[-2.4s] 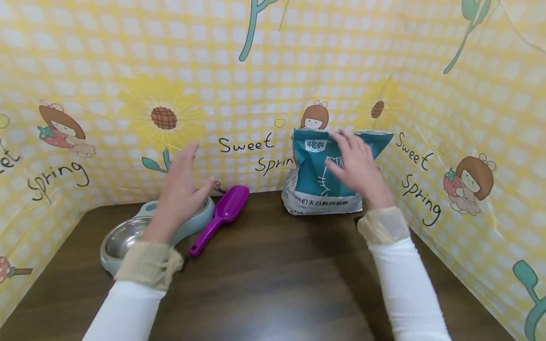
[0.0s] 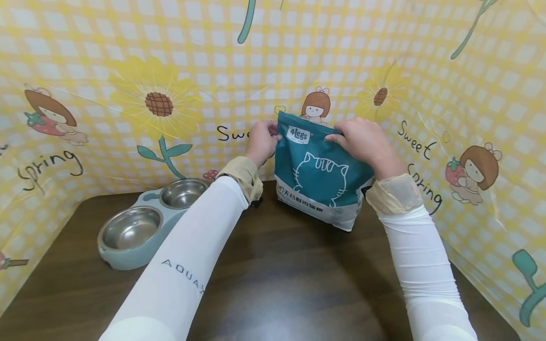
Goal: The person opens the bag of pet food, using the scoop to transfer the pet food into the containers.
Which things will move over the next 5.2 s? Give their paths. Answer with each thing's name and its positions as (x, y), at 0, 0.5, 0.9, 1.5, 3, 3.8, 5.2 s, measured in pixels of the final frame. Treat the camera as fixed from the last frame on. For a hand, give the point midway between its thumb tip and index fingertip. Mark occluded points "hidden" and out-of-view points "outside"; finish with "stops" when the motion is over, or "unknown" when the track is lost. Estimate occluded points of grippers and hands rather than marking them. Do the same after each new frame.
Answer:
left hand: (272, 133) (267, 133) (271, 139) (269, 136) (333, 145) (326, 146) (320, 154)
right hand: (322, 140) (319, 142) (314, 140) (316, 140) (333, 142) (340, 148) (348, 140)

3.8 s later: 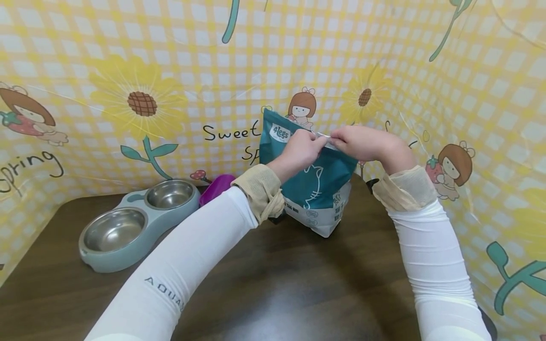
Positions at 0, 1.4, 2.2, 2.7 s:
left hand: (311, 146) (306, 154) (304, 139) (301, 141)
right hand: (324, 148) (332, 140) (317, 136) (311, 140)

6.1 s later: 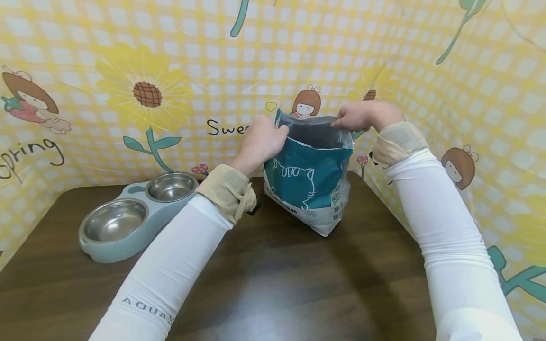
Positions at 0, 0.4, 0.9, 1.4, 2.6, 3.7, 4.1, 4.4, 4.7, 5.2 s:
teal and white pet food bag: (309, 173) (310, 173) (318, 169) (334, 175) (319, 181) (311, 186) stops
left hand: (272, 134) (278, 137) (289, 130) (289, 146) (272, 201) (263, 199) (262, 208) stops
right hand: (330, 130) (329, 138) (350, 131) (354, 141) (315, 179) (310, 191) (317, 188) stops

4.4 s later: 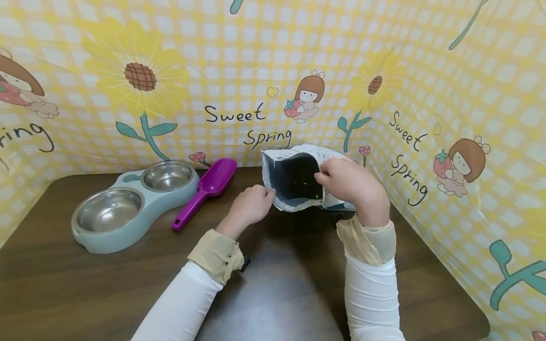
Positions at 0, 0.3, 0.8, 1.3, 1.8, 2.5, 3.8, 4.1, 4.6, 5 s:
purple plastic scoop: (209, 189) (209, 189) (209, 189) (209, 189) (209, 189) (214, 190) (225, 177) (238, 184) hidden (288, 203)
left hand: (262, 198) (261, 197) (262, 198) (224, 191) (186, 197) (188, 209) (186, 186) (178, 189) (194, 204) (228, 205)

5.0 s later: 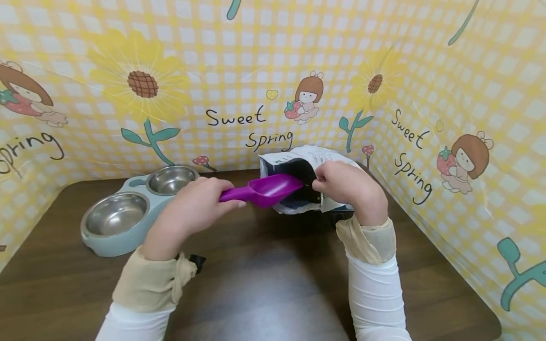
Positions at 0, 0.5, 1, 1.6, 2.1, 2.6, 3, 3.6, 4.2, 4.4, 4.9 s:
purple plastic scoop: (263, 192) (274, 185) (280, 194) (281, 194) (284, 194) (286, 195) (288, 197) (288, 193) (282, 191) stops
left hand: (229, 206) (247, 195) (254, 199) (258, 199) (261, 201) (263, 199) (266, 202) (269, 200) (258, 198) (255, 198) (248, 200)

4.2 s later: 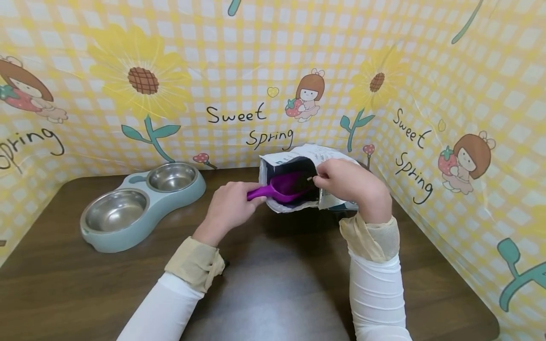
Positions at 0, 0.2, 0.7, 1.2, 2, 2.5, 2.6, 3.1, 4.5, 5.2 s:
purple plastic scoop: (282, 189) (281, 188) (279, 187) (280, 186) (279, 184) (271, 184) (270, 184) (253, 183) (160, 174) (152, 181)
left hand: (257, 196) (255, 196) (248, 198) (247, 199) (244, 197) (232, 198) (229, 197) (214, 195) (124, 191) (116, 189)

